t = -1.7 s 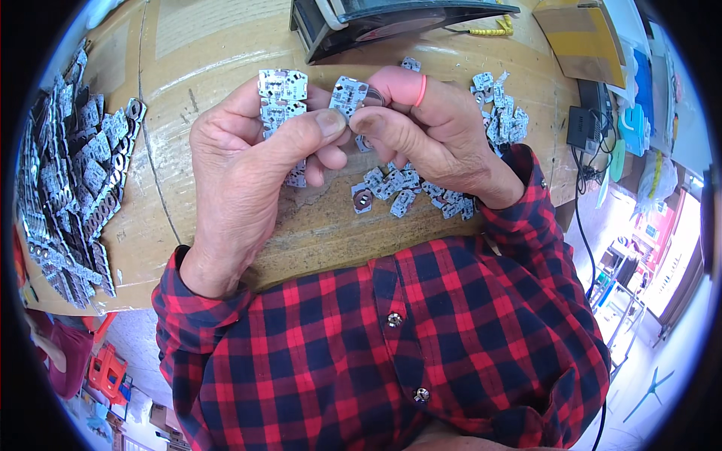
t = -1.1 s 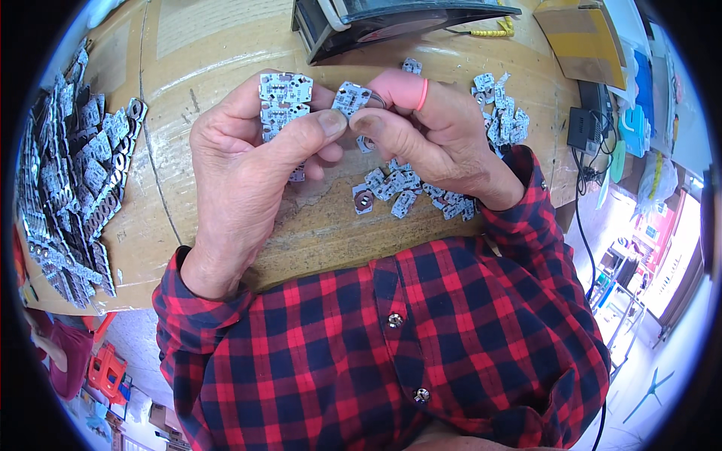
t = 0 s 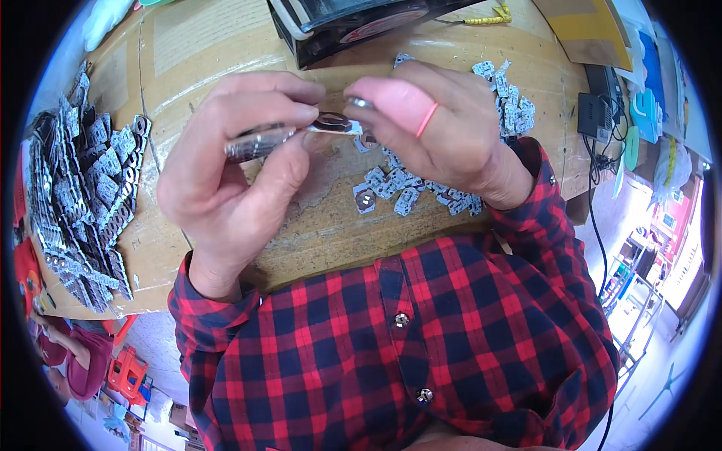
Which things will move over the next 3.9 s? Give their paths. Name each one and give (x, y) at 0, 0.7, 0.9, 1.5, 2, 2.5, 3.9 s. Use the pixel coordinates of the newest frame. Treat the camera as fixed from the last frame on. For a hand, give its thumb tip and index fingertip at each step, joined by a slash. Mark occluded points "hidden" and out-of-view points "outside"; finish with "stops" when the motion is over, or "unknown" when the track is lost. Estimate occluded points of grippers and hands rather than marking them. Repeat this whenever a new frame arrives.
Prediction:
strip of small white circuit boards: (262, 142) (276, 141) (279, 140) (275, 119) (273, 128) (328, 116) (320, 147)
silver coin cell battery: (360, 103) (359, 134) (360, 129) (362, 115) hidden hidden (380, 125)
small white circuit board: (333, 123) (335, 147) (339, 152) (337, 121) (364, 101) (357, 109) (318, 214)
left hand: (305, 133)/(298, 107) (307, 155)/(314, 131) (313, 154)/(318, 132) (320, 116)/(319, 98) (298, 120)/(294, 98) (320, 130)/(327, 108) (336, 147)/(335, 119)
right hand: (369, 113)/(359, 86) (363, 160)/(366, 140) (354, 172)/(356, 154) (352, 136)/(349, 129) (375, 92)/(373, 120) (365, 103)/(363, 123) (369, 151)/(379, 141)

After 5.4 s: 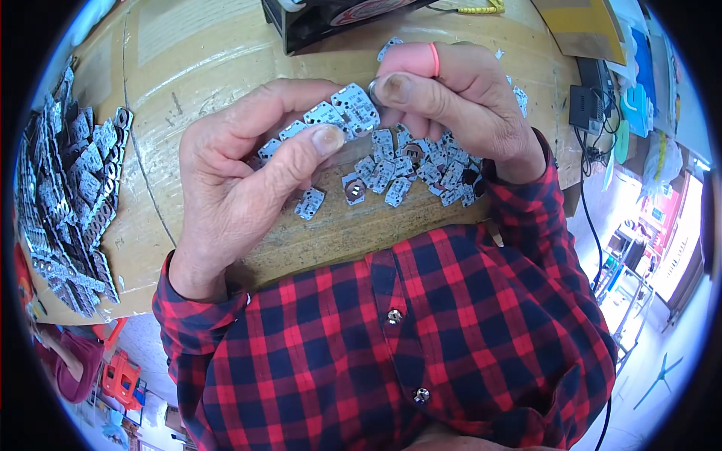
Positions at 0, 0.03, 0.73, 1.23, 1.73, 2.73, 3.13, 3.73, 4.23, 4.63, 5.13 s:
strip of small white circuit boards: (316, 122) (316, 123) (305, 137) (283, 115) (280, 122) (291, 123) (280, 119) (290, 128) (298, 133) (286, 110) (297, 108)
small white circuit board: hidden hidden hidden (344, 110) (331, 147) (340, 99) (342, 97) (341, 159) stops
left hand: (334, 138)/(337, 102) (336, 141)/(339, 104) (332, 147)/(328, 137) (282, 120)/(288, 118) (293, 115)/(290, 102) (304, 117)/(307, 103) (295, 110)/(289, 97) (307, 136)/(311, 105) (314, 129)/(312, 98) (307, 112)/(306, 102) (298, 113)/(301, 91)
right hand: (383, 95)/(374, 115) (384, 101)/(376, 121) (367, 121)/(374, 139) (352, 90)/(357, 136) (339, 132)/(351, 160) (351, 92)/(342, 109) (347, 88)/(353, 116) (372, 112)/(373, 120) (348, 126)/(356, 138) (360, 71)/(354, 120) (354, 86)/(346, 108)

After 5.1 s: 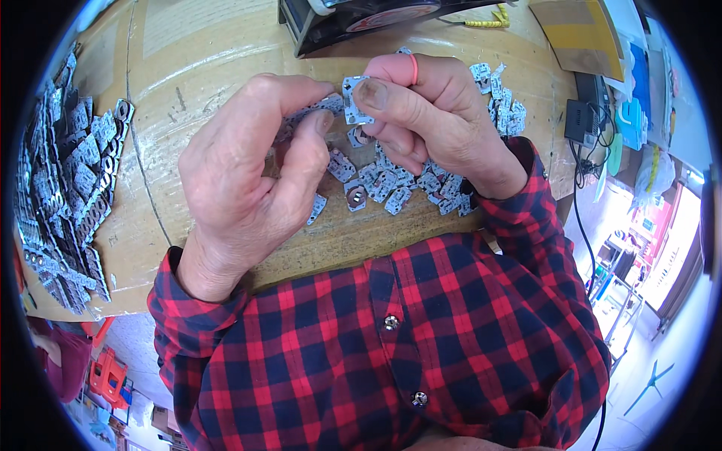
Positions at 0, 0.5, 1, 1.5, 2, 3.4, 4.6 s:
strip of small white circuit boards: (309, 112) (279, 109) (295, 116) (306, 117) (310, 101) (298, 98) (320, 106)
small white circuit board: (358, 100) (352, 92) (350, 93) (364, 135) (322, 180) stops
small white circuit board: hidden hidden hidden hidden hidden (354, 97) (348, 170)
left hand: (309, 116)/(315, 94) (291, 104)/(292, 81) (306, 108)/(309, 94) (310, 124)/(325, 101) (323, 111)/(336, 90) (302, 108)/(309, 76) (335, 117)/(334, 88)
right hand: (366, 94)/(356, 114) (354, 84)/(353, 107) (356, 84)/(349, 104) (370, 110)/(373, 124) (372, 107)/(369, 117) (363, 84)/(353, 113) (360, 116)/(360, 125)

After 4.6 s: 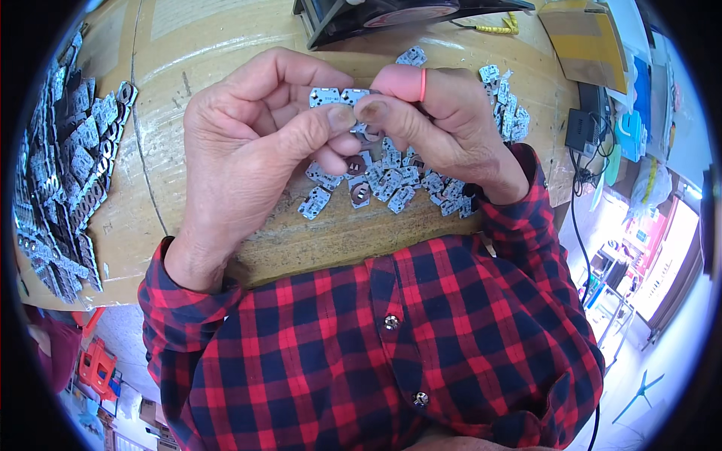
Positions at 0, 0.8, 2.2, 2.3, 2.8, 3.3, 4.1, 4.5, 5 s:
strip of small white circuit boards: (331, 99) (339, 99) (318, 79) (316, 78) (327, 86) (342, 96) (352, 121) (347, 99) (357, 109)
small white circuit board: hidden (377, 96) (365, 80) (369, 83) (359, 81) (368, 80) (394, 162) stops
left hand: (346, 110)/(345, 81) (329, 88)/(351, 79) (323, 89)/(321, 61) (322, 87)/(320, 59) (329, 97)/(336, 73) (338, 108)/(343, 81) (351, 137)/(362, 119) (345, 102)/(348, 78) (352, 106)/(361, 83)
right hand: (371, 111)/(369, 121) (388, 67)/(378, 120) (374, 66)/(371, 106) (377, 64)/(375, 102) (369, 67)/(369, 101) (381, 60)/(375, 95) (383, 91)/(377, 113) (377, 103)/(378, 125) (375, 94)/(378, 132)

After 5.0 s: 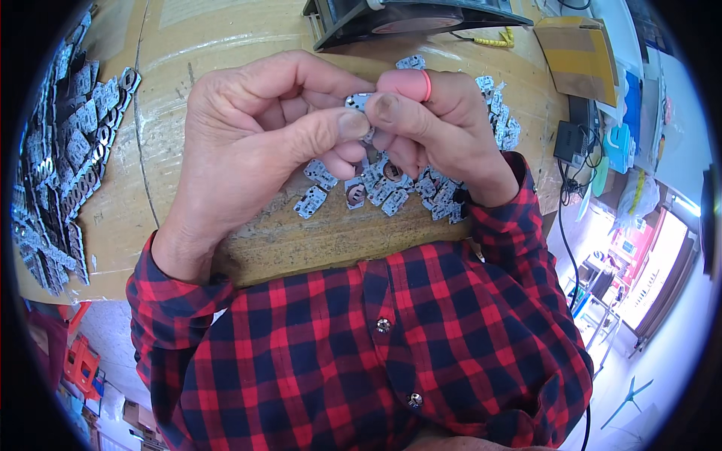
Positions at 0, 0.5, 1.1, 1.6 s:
strip of small white circuit boards: (360, 110) (365, 98) (355, 78) (351, 75)
left hand: (356, 107)/(364, 86) (348, 90)/(362, 76) (344, 102)/(341, 64) (340, 101)/(334, 64)
right hand: (378, 97)/(377, 134) (387, 65)/(381, 120) (373, 60)/(366, 108) (372, 56)/(363, 103)

